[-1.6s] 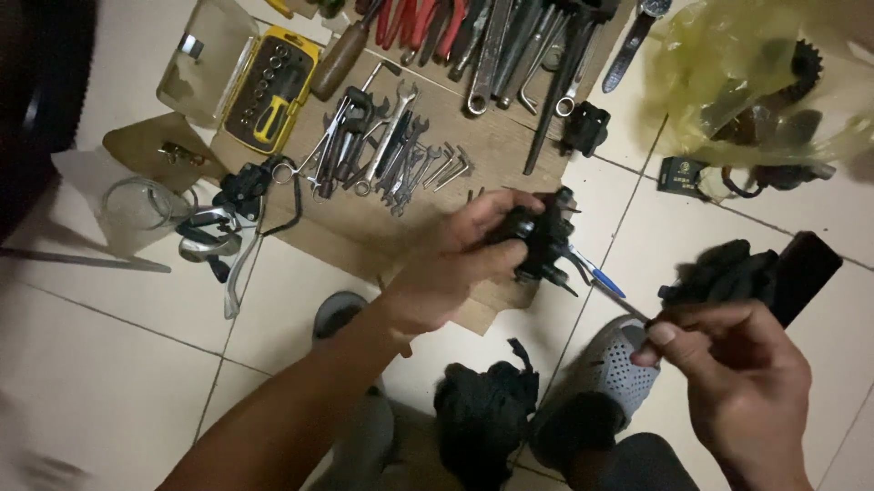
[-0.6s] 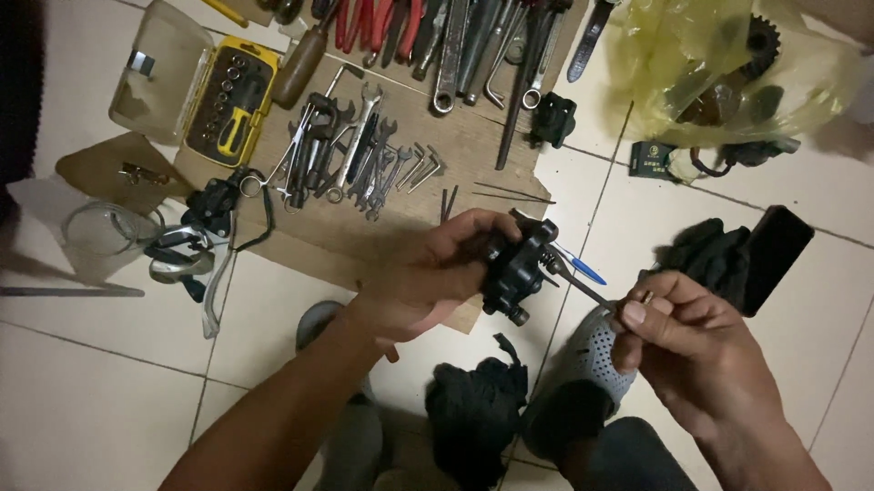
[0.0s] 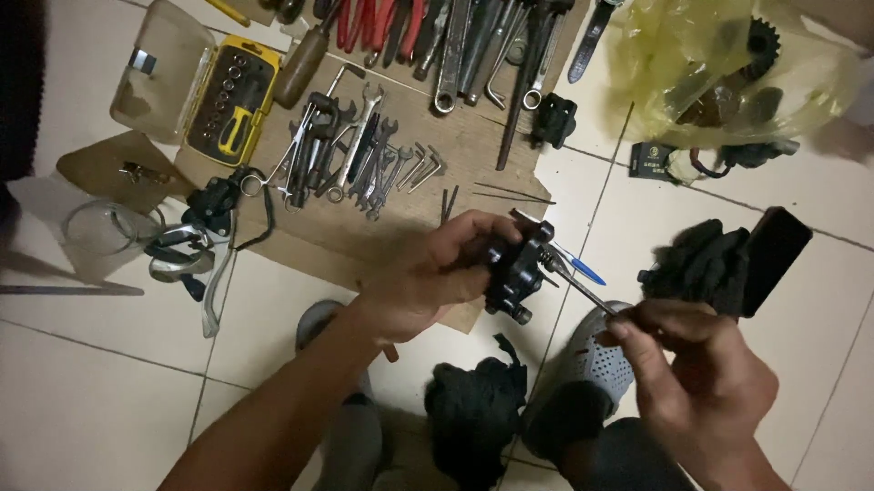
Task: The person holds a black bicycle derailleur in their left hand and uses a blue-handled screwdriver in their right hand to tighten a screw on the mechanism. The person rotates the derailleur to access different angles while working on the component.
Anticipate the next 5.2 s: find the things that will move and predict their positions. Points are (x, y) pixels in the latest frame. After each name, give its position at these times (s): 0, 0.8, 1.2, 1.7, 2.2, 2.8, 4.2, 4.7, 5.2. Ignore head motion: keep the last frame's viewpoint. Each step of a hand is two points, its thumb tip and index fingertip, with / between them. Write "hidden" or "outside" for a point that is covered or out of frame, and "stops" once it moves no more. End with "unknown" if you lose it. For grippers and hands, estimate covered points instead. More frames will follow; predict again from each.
black bicycle mechanism (caliper/derailleur): (518, 271) (541, 288) (548, 311) (534, 288) (520, 281) (508, 265) (514, 267) (505, 253) (509, 265)
long metal hex key (driver tool): (591, 296) (621, 327) (623, 352) (619, 329) (616, 325) (595, 308) (602, 301) (595, 300) (587, 297)
left hand: (490, 281)/(512, 242) (549, 338)/(567, 225) (568, 366)/(575, 262) (566, 330)/(554, 255) (542, 324)/(539, 260) (536, 282)/(527, 255) (520, 301)/(531, 248) (521, 274)/(512, 241) (508, 253)/(515, 233)
right hand: (618, 333)/(648, 326) (641, 340)/(613, 314) (632, 354)/(615, 344) (641, 345)/(623, 330) (656, 372)/(634, 374) (648, 329)/(616, 326) (677, 314)/(626, 302) (615, 344)/(613, 353) (609, 335)/(610, 325)

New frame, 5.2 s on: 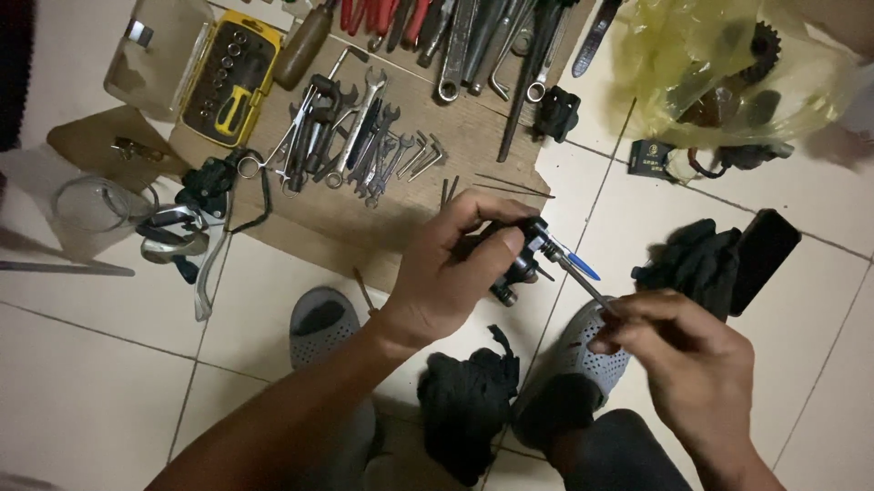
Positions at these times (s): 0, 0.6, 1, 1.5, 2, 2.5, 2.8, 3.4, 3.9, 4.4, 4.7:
black bicycle mechanism (caliper/derailleur): (516, 252) (514, 252) (509, 241) (511, 250) (519, 254) (512, 255) (511, 243) (532, 265) (527, 254) stops
left hand: (516, 239)/(523, 221) (513, 235)/(511, 226) (518, 238)/(524, 218) (520, 237)/(525, 225) (529, 248)/(522, 238) (518, 234)/(514, 225) (529, 255)/(522, 227) (556, 303)/(564, 227) (538, 293)/(552, 219) (538, 290)/(550, 229) (540, 287)/(549, 221)
right hand: (609, 326)/(610, 316) (643, 322)/(657, 306) (642, 326)/(618, 329) (589, 326)/(602, 315) (609, 310)/(636, 276) (639, 326)/(634, 311) (645, 319)/(612, 294) (584, 349)/(599, 325) (601, 308)/(602, 297) (611, 313)/(608, 292) (612, 306)/(610, 288)

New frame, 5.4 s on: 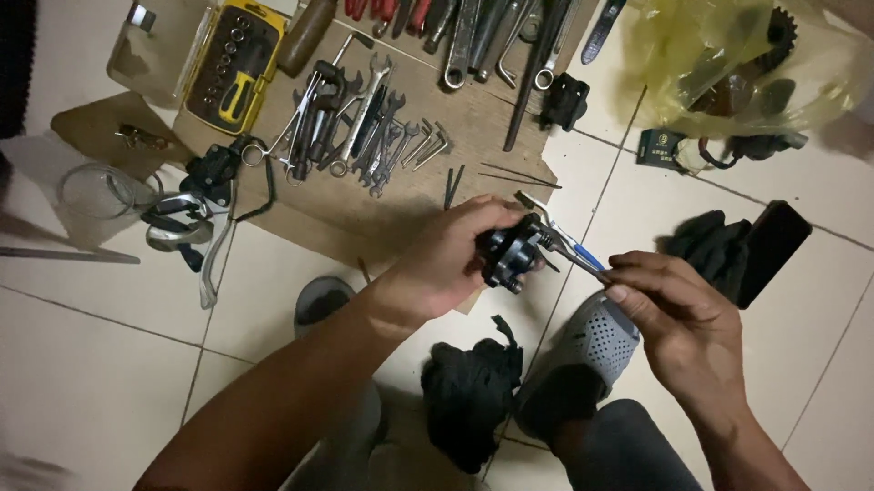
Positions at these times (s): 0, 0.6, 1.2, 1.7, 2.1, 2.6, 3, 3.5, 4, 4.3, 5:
black bicycle mechanism (caliper/derailleur): (515, 252) (524, 254) (562, 248) (547, 237) (549, 234) (556, 250) (544, 232) (530, 223) (538, 230) (547, 245) (549, 293)
long metal hex key (driver tool): (590, 270) (585, 271) (616, 270) (610, 264) (609, 261) (611, 257) (610, 252) (606, 247) (605, 259) (603, 267) hidden
left hand: (509, 211)/(530, 220) (527, 202)/(548, 225) (561, 274)/(588, 223) (523, 210)/(560, 200) (526, 213)/(558, 198) (543, 227)/(564, 207) (524, 205)/(555, 193) (507, 187)/(550, 185) (517, 191)/(558, 197) (531, 214)/(570, 210) (559, 276)/(600, 264)
right hand: (611, 296)/(607, 277) (610, 296)/(602, 267) (617, 289)/(619, 265) (630, 288)/(655, 278) (624, 294)/(648, 295) (666, 268)/(628, 274) (635, 291)/(635, 265) (606, 299)/(635, 268) (614, 305)/(623, 265) (625, 294)/(607, 285) (606, 316)/(593, 304)

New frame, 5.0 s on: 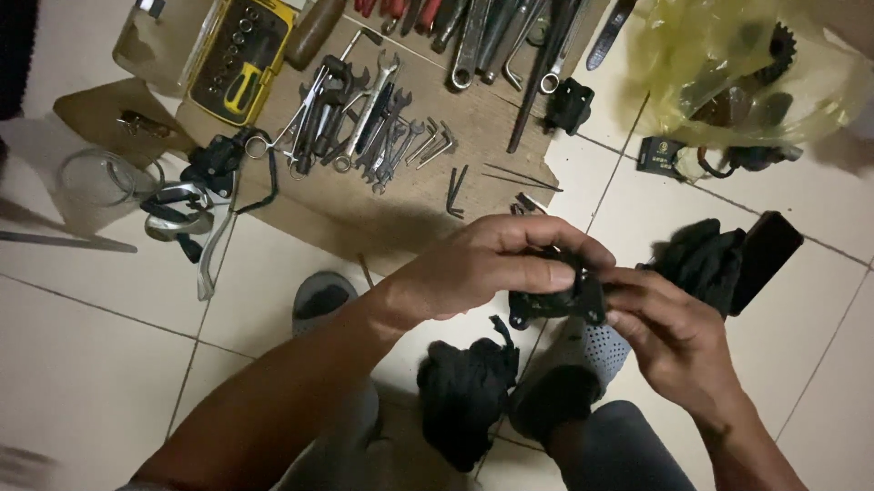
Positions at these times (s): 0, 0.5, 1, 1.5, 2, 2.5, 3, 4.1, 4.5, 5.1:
black bicycle mechanism (caliper/derailleur): (557, 291) (561, 300) (536, 245) (540, 247) (539, 247) (542, 256) (536, 253) (547, 231) (550, 239) (545, 246)
long metal hex key (driver tool): hidden hidden (582, 281) (593, 279) (606, 272) (600, 289) (593, 289) (564, 289) (564, 297) (556, 300)
left hand: (569, 274)/(608, 264) (579, 294)/(611, 274) (557, 269)/(570, 232) (534, 244)/(555, 218) (532, 228)/(554, 216) (535, 249)/(559, 233) (538, 233)/(557, 227) (538, 201)/(553, 203) (543, 214)/(555, 211) (538, 210)/(550, 224)
right hand: (607, 316)/(594, 304) (630, 296)/(609, 293) (582, 304)/(584, 303) (622, 305)/(595, 285) (606, 307)/(629, 281) (631, 322)/(602, 302) (603, 319)/(595, 305) (588, 308)/(572, 321) (591, 319)/(569, 325) (577, 325)/(570, 306)

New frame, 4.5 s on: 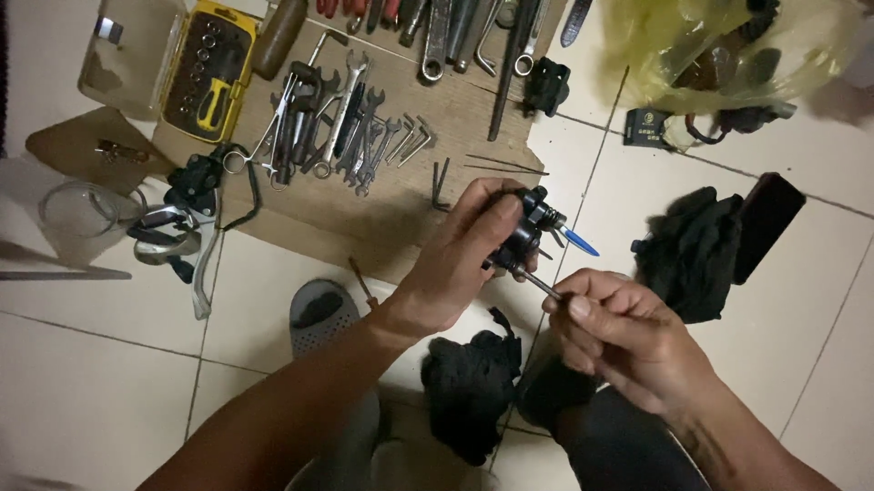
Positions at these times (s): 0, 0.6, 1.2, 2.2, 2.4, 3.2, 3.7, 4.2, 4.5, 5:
black bicycle mechanism (caliper/derailleur): (523, 229) (518, 236) (513, 239) (501, 228) (500, 217) (522, 211) (536, 237) (558, 252) (552, 251) (501, 221)
long metal hex key (driver tool): (544, 286) (539, 290) (531, 286) (533, 270) (547, 267) (599, 262) (596, 277) (619, 264) (623, 266) (552, 270)
left hand: (511, 205)/(528, 200) (506, 201)/(522, 213) (511, 204)/(524, 220) (511, 198)/(513, 196) (489, 197)/(512, 182) (503, 235)/(540, 155) (519, 273)/(555, 182) (538, 293)/(574, 198) (530, 293)/(571, 196) (482, 232)/(510, 187)
right hand: (572, 307)/(551, 315) (562, 314)/(553, 295) (554, 325)/(539, 293) (578, 286)/(554, 291) (593, 292)/(558, 276) (615, 287)/(604, 262) (612, 289)/(583, 259) (629, 271)/(614, 259) (632, 260)/(613, 274) (615, 308)/(584, 292)

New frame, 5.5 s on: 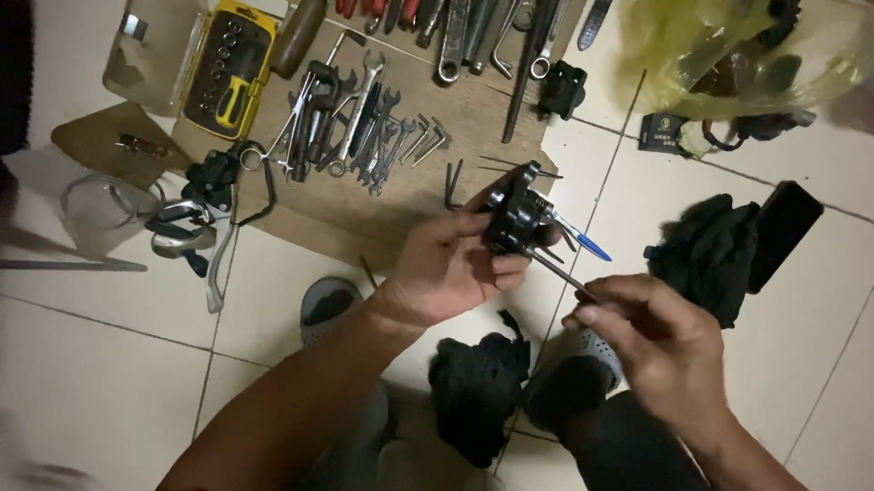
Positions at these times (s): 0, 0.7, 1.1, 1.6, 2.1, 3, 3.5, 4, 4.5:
black bicycle mechanism (caliper/derailleur): (516, 214) (503, 220) (497, 217) (500, 217) (505, 222) (505, 222) (508, 222) (509, 224) (518, 224)
long metal hex key (driver tool): (563, 276) (545, 283) (541, 277) (541, 273) (537, 278) (545, 276) (547, 280) (540, 287) (545, 280)
left hand: (490, 223)/(530, 195) (488, 200)/(525, 201) (488, 194)/(511, 169) (489, 188)/(517, 197) (497, 201)/(525, 183) (488, 190)/(528, 191) (489, 184)/(533, 197) (492, 187)/(529, 201) (501, 193)/(534, 208)
right hand: (582, 320)/(584, 295) (582, 306)/(584, 288) (572, 332)/(570, 306) (583, 308)/(576, 293) (572, 298)/(555, 297) (586, 297)/(573, 282) (563, 318)/(565, 299) (570, 319)/(554, 311) (560, 303)/(554, 288)

